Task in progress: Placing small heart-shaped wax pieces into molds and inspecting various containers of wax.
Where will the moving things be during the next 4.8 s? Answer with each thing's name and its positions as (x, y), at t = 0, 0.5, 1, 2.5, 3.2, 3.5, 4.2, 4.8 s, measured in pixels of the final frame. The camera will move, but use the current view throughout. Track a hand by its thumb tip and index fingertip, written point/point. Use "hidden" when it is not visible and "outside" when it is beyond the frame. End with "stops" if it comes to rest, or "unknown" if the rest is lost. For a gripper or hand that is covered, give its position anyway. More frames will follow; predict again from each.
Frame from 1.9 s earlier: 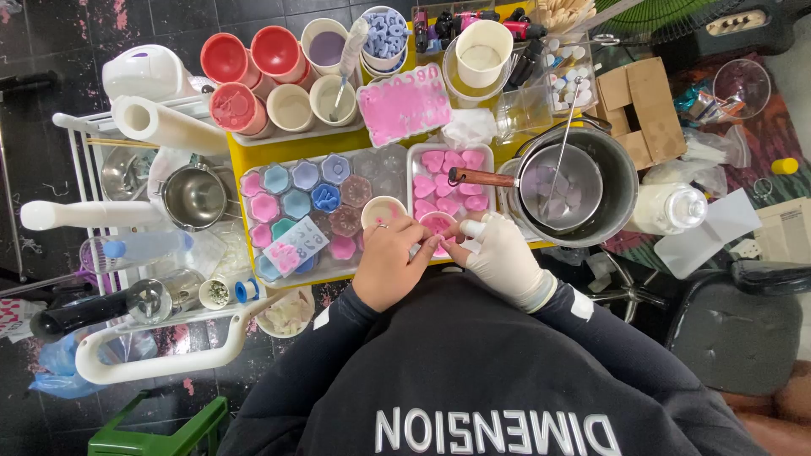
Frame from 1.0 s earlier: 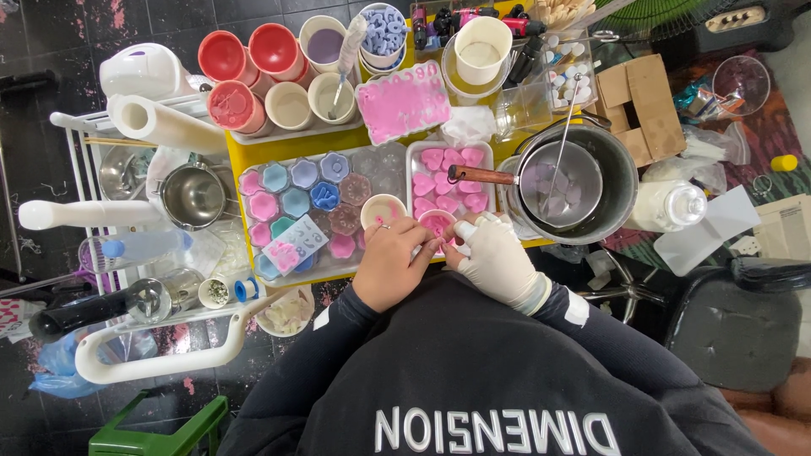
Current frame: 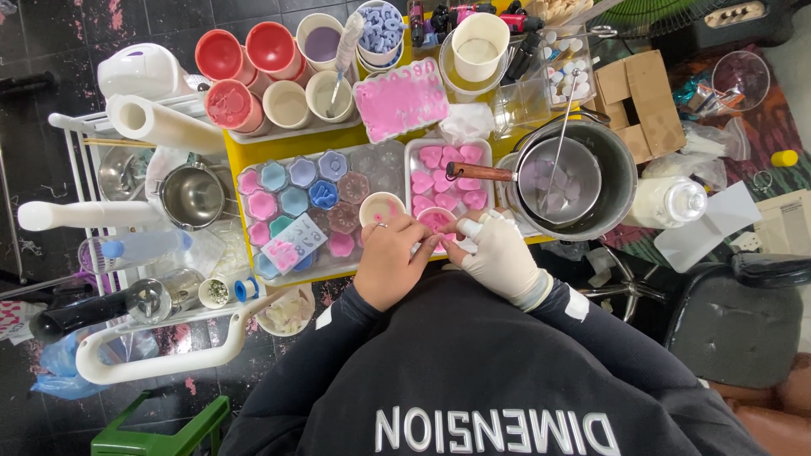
small translucent silicone number mold: (294, 243) (294, 243) (294, 243) (428, 231) (427, 231) (427, 232) (415, 219) (401, 221)
thin metal craft knife: (380, 225) (351, 221) (295, 229) hidden hidden hidden hidden hidden
left hand: (438, 241)/(431, 240) (408, 225)/(400, 225) (363, 225)/(355, 225) (447, 253)/(421, 198) (437, 258)/(423, 235) (437, 256)/(422, 236) (423, 245)/(409, 223) (409, 247)/(394, 222)
right hand: (448, 246)/(446, 234) (449, 244)/(452, 232) (439, 249)/(453, 245) (446, 228)/(460, 210) (440, 255)/(433, 228) (435, 253)/(434, 231) (447, 234)/(448, 228) (438, 231)/(432, 216)

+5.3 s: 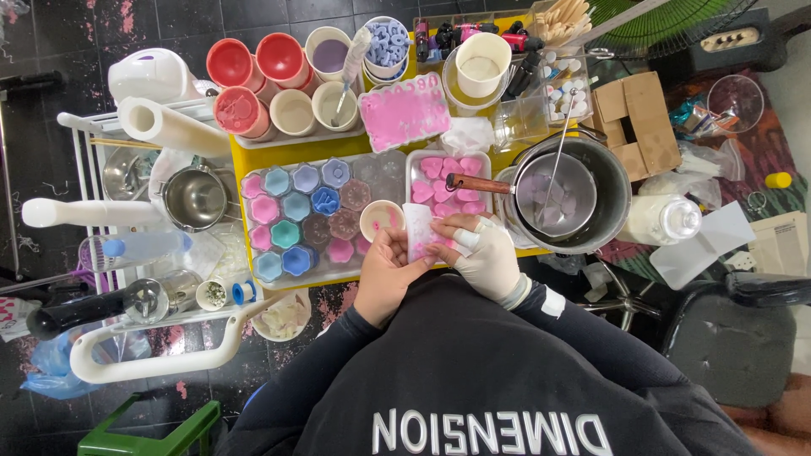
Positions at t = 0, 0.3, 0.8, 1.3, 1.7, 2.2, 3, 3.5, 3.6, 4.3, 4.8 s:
small translucent silicone number mold: (423, 233) (425, 234) (404, 226) (411, 226) (416, 229) (424, 234) (423, 233) (426, 231) (427, 231) (427, 229) (406, 231)
left hand: (428, 256)/(414, 235) (429, 258)/(413, 239) (412, 252)/(396, 232) (416, 252)/(403, 232) (421, 252)/(408, 232) (424, 257)/(413, 240) (424, 256)/(413, 242) (426, 255)/(414, 241) (427, 255)/(414, 241) (422, 252)/(411, 239) (405, 254)/(391, 237)
right hand: (431, 253)/(434, 228) (438, 238)/(438, 226) (438, 249)/(441, 233) (445, 245)/(445, 236) (446, 247)/(441, 233) (434, 269)/(434, 237) (434, 250)/(432, 233) (439, 234)/(438, 225) (440, 233)/(439, 226) (454, 230)/(453, 214) (452, 242)/(439, 231)

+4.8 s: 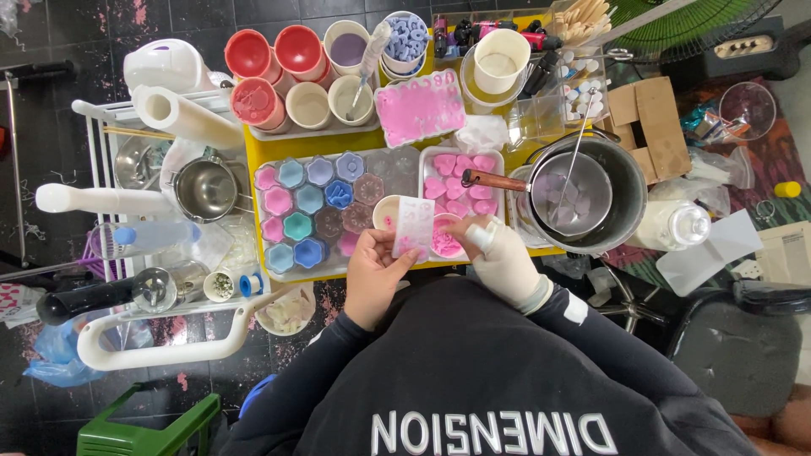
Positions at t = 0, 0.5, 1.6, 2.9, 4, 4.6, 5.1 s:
small translucent silicone number mold: (414, 228) (423, 228) (319, 214) (306, 231) stops
thin metal craft knife: hidden hidden hidden (389, 244) (406, 233) stops
left hand: (413, 251)/(399, 234) (422, 252)/(410, 235) (323, 237)/(306, 221) (435, 251)/(447, 225) (451, 249)/(453, 233) (450, 251)/(457, 242) (450, 254)/(452, 247)
right hand: (460, 241)/(448, 229) (466, 251)/(439, 234) (452, 243)/(445, 219) (461, 261)/(450, 206) (462, 248)/(459, 213) (468, 250)/(460, 214) (458, 253)/(448, 222)

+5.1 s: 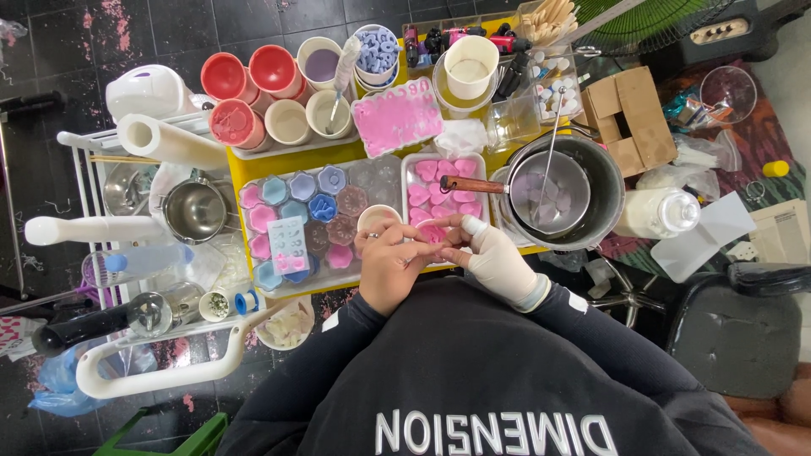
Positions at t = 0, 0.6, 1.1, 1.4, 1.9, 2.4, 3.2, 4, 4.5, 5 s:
left hand: (434, 256)/(436, 249) (435, 254)/(438, 246) (438, 249)/(437, 241) (439, 251)/(438, 241) (441, 249)/(436, 244) (444, 253)/(433, 247) (438, 252)/(432, 246) (432, 247)/(436, 248) (433, 248)/(438, 249) (413, 236)/(429, 246)
right hand: (442, 254)/(430, 225) (446, 251)/(436, 219) (448, 247)/(447, 247) (450, 242)/(450, 244) (448, 245)/(447, 249) (447, 246)/(454, 250) (446, 257)/(438, 241) (445, 260)/(445, 242) stops

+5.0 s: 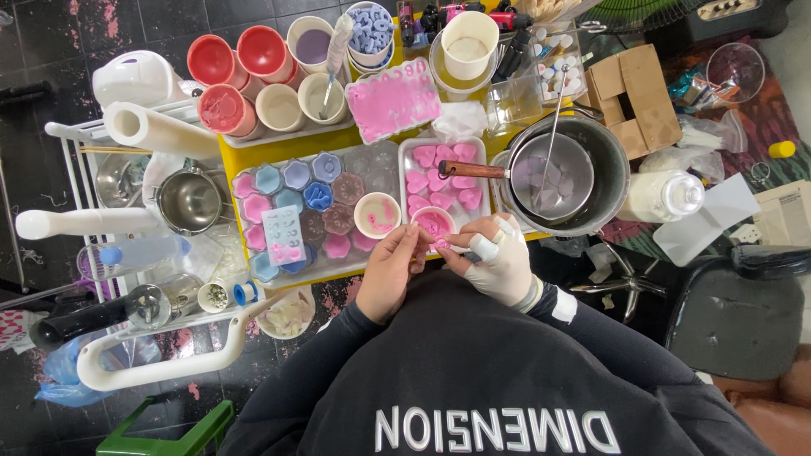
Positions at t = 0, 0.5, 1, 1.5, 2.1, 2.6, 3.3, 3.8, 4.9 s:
small translucent silicone number mold: (283, 234) (283, 234) (283, 234) (283, 234) (283, 234) (285, 241) (405, 229) (428, 224) (422, 225)
tiny pink wax number: (440, 246) (448, 242) (446, 241) (393, 233) (368, 230) hidden hidden hidden hidden
left hand: (412, 230)/(429, 241) (429, 242)/(429, 235) (432, 247)/(427, 232) (318, 244)/(308, 236) (297, 255)/(262, 258) (298, 249)/(266, 258) (390, 230)/(381, 239) (412, 229)/(407, 230) (411, 229)/(392, 219)
right hand: (441, 251)/(449, 241) (452, 250)/(460, 237) (449, 251)/(454, 238) (399, 247)/(401, 230) (373, 232)/(387, 229) (408, 242)/(412, 232) (415, 271)/(410, 244) (431, 257)/(429, 232) (430, 245)/(432, 235)

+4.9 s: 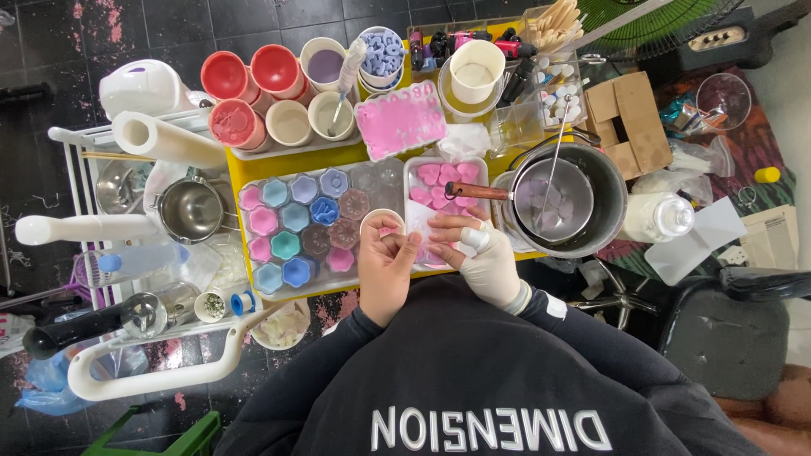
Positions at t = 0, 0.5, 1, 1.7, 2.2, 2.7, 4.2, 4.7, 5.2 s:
small translucent silicone number mold: (424, 233) (425, 232) (424, 235) (422, 239) (400, 226) (411, 224) (408, 213) stops
thin metal craft knife: (390, 233) (390, 232) hidden hidden (374, 232) stops
left hand: (414, 237)/(395, 226) (413, 237)/(396, 225) (400, 236)/(401, 229) (413, 241)/(397, 221) (391, 235)/(373, 221) (400, 233)/(388, 222) (402, 239)/(383, 223) stops
right hand: (433, 253)/(435, 243) (441, 268)/(437, 245) (433, 270)/(437, 257) (442, 267)/(446, 260) (434, 256)/(438, 246) (442, 244)/(446, 235) (447, 245)/(449, 233) (436, 260)/(437, 249) (440, 258)/(440, 247)

